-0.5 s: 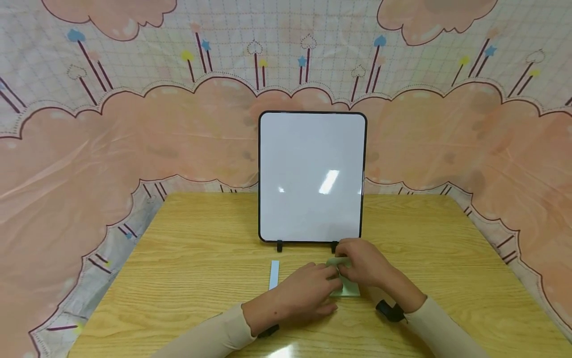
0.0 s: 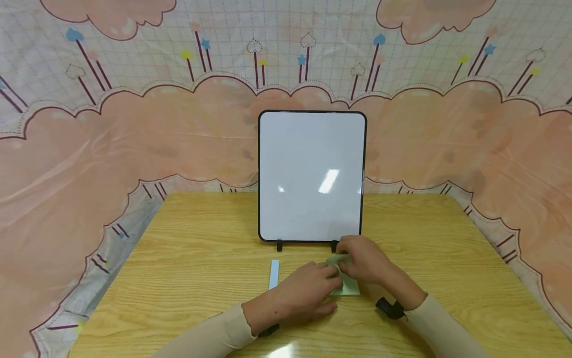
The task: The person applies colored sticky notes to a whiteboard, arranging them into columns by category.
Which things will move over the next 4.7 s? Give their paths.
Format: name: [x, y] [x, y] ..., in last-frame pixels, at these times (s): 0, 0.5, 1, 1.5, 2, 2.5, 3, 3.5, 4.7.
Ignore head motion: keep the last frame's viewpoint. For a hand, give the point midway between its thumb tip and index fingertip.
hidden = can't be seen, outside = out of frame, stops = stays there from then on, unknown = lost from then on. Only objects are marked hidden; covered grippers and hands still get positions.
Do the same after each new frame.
light green square sticky note: [340, 261] [339, 257] [340, 255] [341, 253] [342, 240] [342, 230] [341, 223] [342, 213] [345, 192]
right hand: [334, 263] [334, 260] [334, 258] [335, 255] [338, 244] [337, 233] [336, 226] [339, 217] [343, 196]

